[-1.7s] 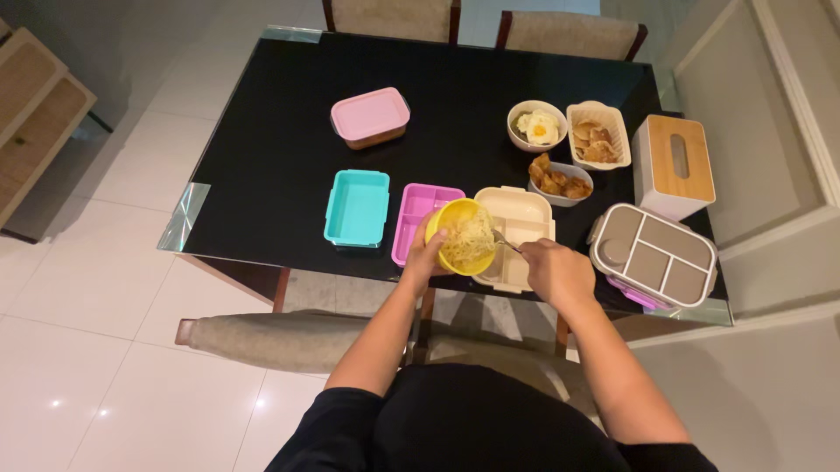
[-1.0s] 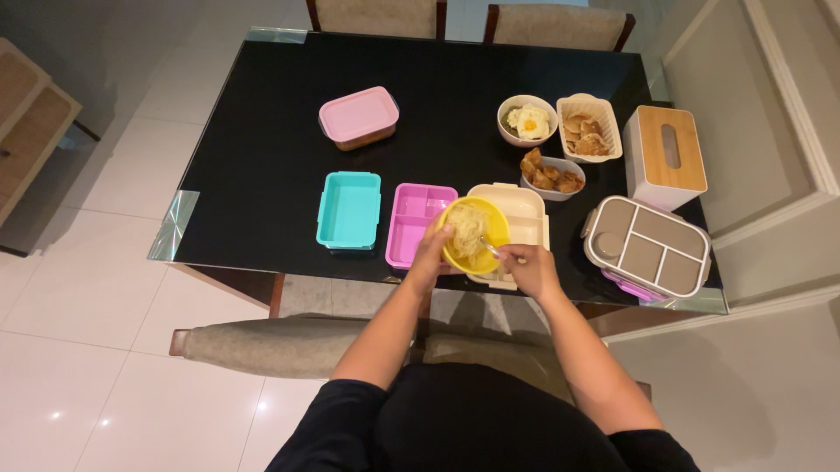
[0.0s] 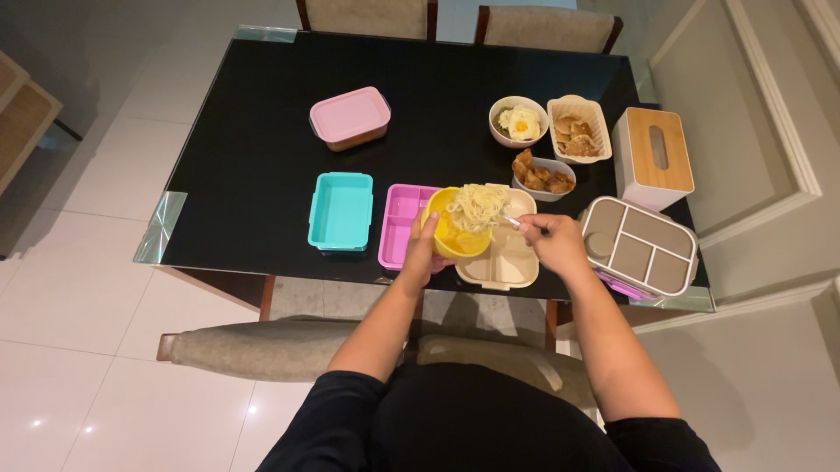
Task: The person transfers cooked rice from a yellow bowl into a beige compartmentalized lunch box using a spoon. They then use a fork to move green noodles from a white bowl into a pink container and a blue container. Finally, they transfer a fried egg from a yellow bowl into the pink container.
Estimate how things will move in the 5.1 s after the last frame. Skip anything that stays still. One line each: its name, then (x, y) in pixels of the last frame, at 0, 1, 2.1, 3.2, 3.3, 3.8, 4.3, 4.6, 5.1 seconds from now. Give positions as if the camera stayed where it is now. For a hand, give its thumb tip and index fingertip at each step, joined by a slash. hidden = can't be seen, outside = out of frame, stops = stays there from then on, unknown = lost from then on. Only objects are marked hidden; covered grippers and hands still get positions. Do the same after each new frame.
yellow bowl: (457, 224) (446, 194) (452, 183) (445, 179) (446, 180) (447, 180) (460, 163) (460, 168) (437, 179)
metal fork: (512, 220) (536, 183) (518, 188) (518, 176) (515, 178) (524, 196) (530, 195) (519, 204) (548, 199)
clump of pale yellow noodles: (478, 207) (508, 169) (499, 193) (495, 195) (495, 195) (501, 199) (501, 196) (508, 194) (491, 198)
left hand: (434, 214)/(433, 204) (431, 184)/(417, 182) (438, 173)/(422, 174) (428, 170)/(414, 173) (430, 170)/(415, 172) (431, 169)/(416, 172) (446, 151)/(427, 153) (445, 157)/(428, 159) (421, 169)/(405, 173)
right hand: (521, 227)/(520, 220) (548, 187)/(547, 184) (531, 198)/(529, 202) (542, 174)/(546, 176) (539, 178)/(539, 178) (539, 204)/(535, 202) (547, 201)/(542, 200) (536, 209)/(529, 208) (561, 207)/(560, 202)

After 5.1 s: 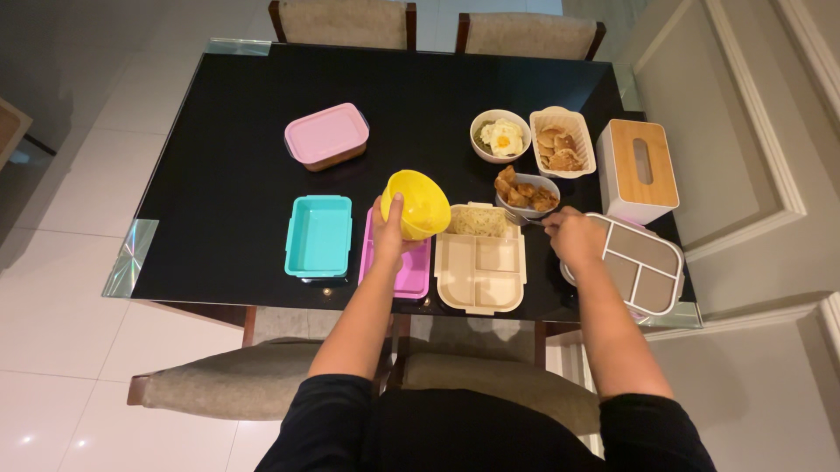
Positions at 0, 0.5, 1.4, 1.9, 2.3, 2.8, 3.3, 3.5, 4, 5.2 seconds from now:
yellow bowl: (416, 205) (416, 213) (418, 220) (416, 219) (414, 220) (407, 219) (410, 221) (408, 218) (393, 224) (473, 195)
metal fork: (533, 222) (517, 256) (536, 225) (493, 212) (489, 217) (484, 234) (477, 197) (464, 181) (446, 182) (510, 217)
left hand: (397, 196)/(382, 196) (396, 206)/(385, 205) (395, 214)/(388, 209) (393, 215)/(384, 209) (392, 216)/(382, 210) (383, 216)/(373, 208) (384, 218)/(375, 211) (377, 218)/(373, 208) (364, 223)/(364, 213) (458, 210)/(456, 166)
right hand: (547, 230)/(545, 225) (532, 266)/(523, 263) (556, 229)/(549, 225) (508, 222)/(503, 219) (503, 227)/(502, 227) (499, 240)/(497, 238) (489, 205)/(492, 204) (462, 205)/(475, 198) (458, 207)/(459, 207) (517, 227)/(514, 219)

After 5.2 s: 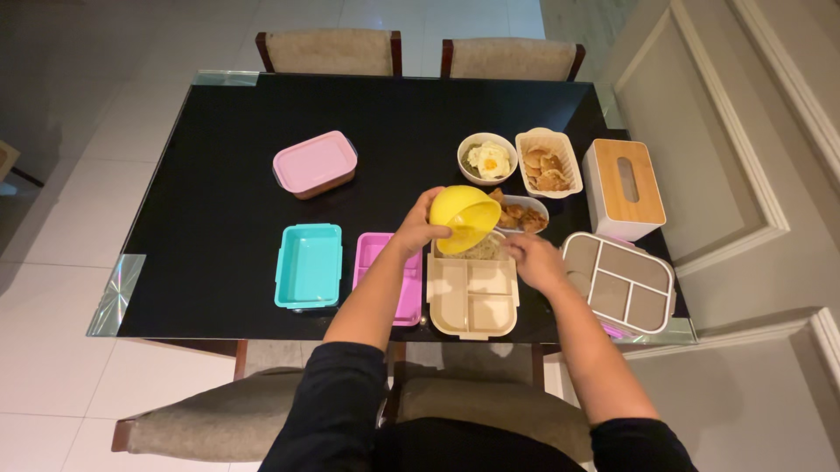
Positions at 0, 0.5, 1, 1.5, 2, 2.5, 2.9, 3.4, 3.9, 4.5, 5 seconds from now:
yellow bowl: (463, 218) (463, 212) (465, 213) (462, 217) (433, 213) (401, 307) (244, 292) (153, 289) (4, 252) stops
metal fork: (501, 239) (494, 249) (496, 247) (491, 247) (496, 235) (428, 284) (400, 243) (385, 257) (448, 243) (510, 216) (539, 206)
left hand: (449, 233)/(446, 190) (450, 244)/(448, 192) (449, 246)/(445, 191) (449, 243)/(438, 187) (436, 218)/(398, 187) (385, 274)/(396, 273) (282, 267)/(307, 263) (219, 277)/(243, 283) (253, 264)/(226, 274) (447, 198)/(446, 203) (469, 184)/(465, 181)
right hand: (509, 249)/(505, 241) (510, 264)/(503, 256) (506, 261)/(501, 252) (504, 260)/(501, 252) (510, 255)/(509, 246) (447, 289)/(453, 284) (428, 266)/(421, 256) (399, 280)/(393, 281) (457, 264)/(451, 264) (516, 229)/(516, 233) (547, 223)/(545, 227)

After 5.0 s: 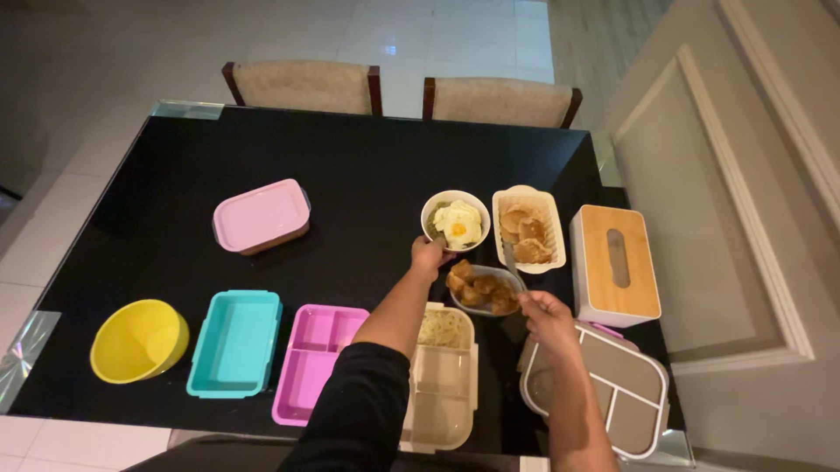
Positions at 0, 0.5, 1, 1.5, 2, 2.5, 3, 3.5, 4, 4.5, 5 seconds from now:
metal fork: (516, 275) (465, 259) (279, 255) (150, 295) (188, 260) (152, 282) (134, 287) (143, 265) (130, 296) (204, 373) (295, 372)
round white bowl: (455, 222) (402, 242) (245, 283) (140, 335) (64, 333) (94, 336) (111, 344) (81, 348) (53, 356) (156, 376) (226, 375)
fried egg with bright yolk: (459, 226) (406, 247) (248, 289) (120, 352) (152, 314) hidden hidden hidden hidden hidden hidden
pale fried egg: hidden hidden hidden hidden (147, 314) (172, 318) (180, 327) (183, 309) (203, 313) stops
clump of green noodles: hidden hidden hidden hidden (104, 337) (119, 328) (133, 324) (126, 336) (110, 341) (194, 360) (243, 367)
left hand: (445, 237)/(442, 232) (391, 269)/(383, 258) (239, 296)/(246, 283) (145, 336)/(153, 323) (76, 337)/(90, 335) (100, 337)/(119, 330) (116, 339)/(138, 335) (91, 347)/(114, 348) (61, 347)/(94, 347) (144, 341)/(184, 354) (200, 344)/(242, 341)
right hand: (523, 297)/(521, 300) (481, 282)/(478, 284) (286, 279)/(295, 259) (167, 329)/(180, 312) (186, 296)/(203, 292) (154, 324)/(174, 303) (142, 334)/(162, 310) (151, 303)/(170, 296) (137, 316)/(155, 300) (219, 378)/(229, 370) (312, 386)/(315, 382)

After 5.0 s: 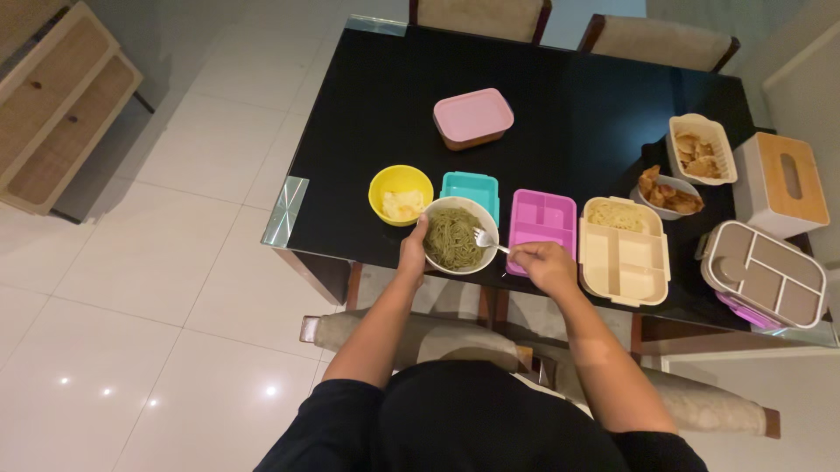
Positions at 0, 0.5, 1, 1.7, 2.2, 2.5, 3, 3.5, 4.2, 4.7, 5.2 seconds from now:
metal fork: (499, 246) (514, 240) (532, 226) (578, 198) (552, 229) (545, 223) (499, 258) (493, 270) (508, 240) (513, 236) (518, 231)
round white bowl: (458, 236) (459, 235) (469, 239) (494, 240) (494, 248) (487, 242) (468, 235) (476, 251) (473, 244) (465, 239) (465, 241)
clump of green noodles: (454, 239) (460, 233) (475, 223) (517, 209) (506, 250) (503, 245) (475, 240) (478, 253) (472, 243) (466, 239) (471, 250)
left hand: (422, 216)/(439, 224) (423, 219)/(437, 228) (435, 216)/(450, 229) (460, 222)/(475, 229) (456, 232)/(473, 233) (447, 227)/(463, 229) (433, 221)/(449, 231) (446, 226)/(454, 245) (432, 223)/(453, 228) (421, 223)/(445, 225) (425, 223)/(445, 229)
right hand: (517, 257)/(514, 256) (526, 249)/(526, 245) (546, 240)/(543, 234) (595, 213)/(589, 211) (580, 249)/(566, 236) (581, 240)/(570, 227) (536, 276)/(524, 268) (508, 275)/(505, 277) (525, 247)/(520, 244) (521, 241)/(521, 234) (555, 242)/(550, 242)

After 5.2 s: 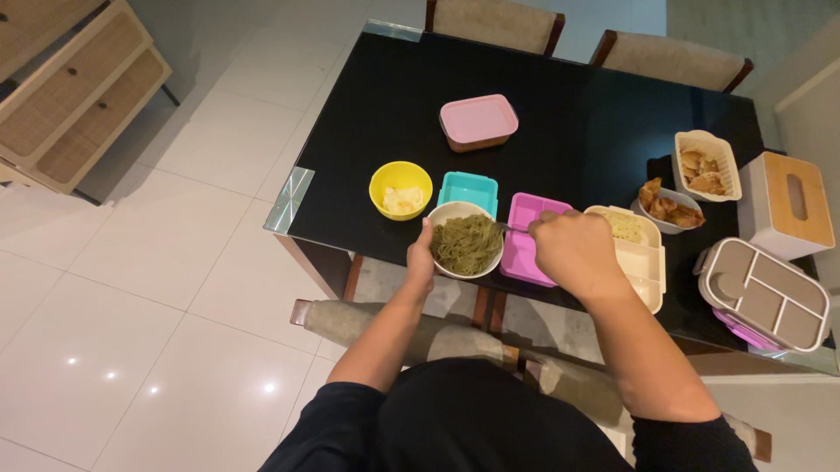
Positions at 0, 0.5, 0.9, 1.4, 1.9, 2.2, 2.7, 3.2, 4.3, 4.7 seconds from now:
metal fork: (513, 228) (482, 243) (486, 249) (498, 226) (511, 231) (514, 234) (504, 197) (476, 256) (488, 251) (502, 230)
right hand: (548, 241)/(544, 240) (504, 261)/(504, 261) (496, 253)/(494, 253) (512, 232)/(510, 231) (520, 236)/(522, 233) (537, 239)/(539, 247) (539, 204)/(540, 207) (487, 259)/(487, 263) (520, 260)/(511, 252) (536, 246)/(529, 241)

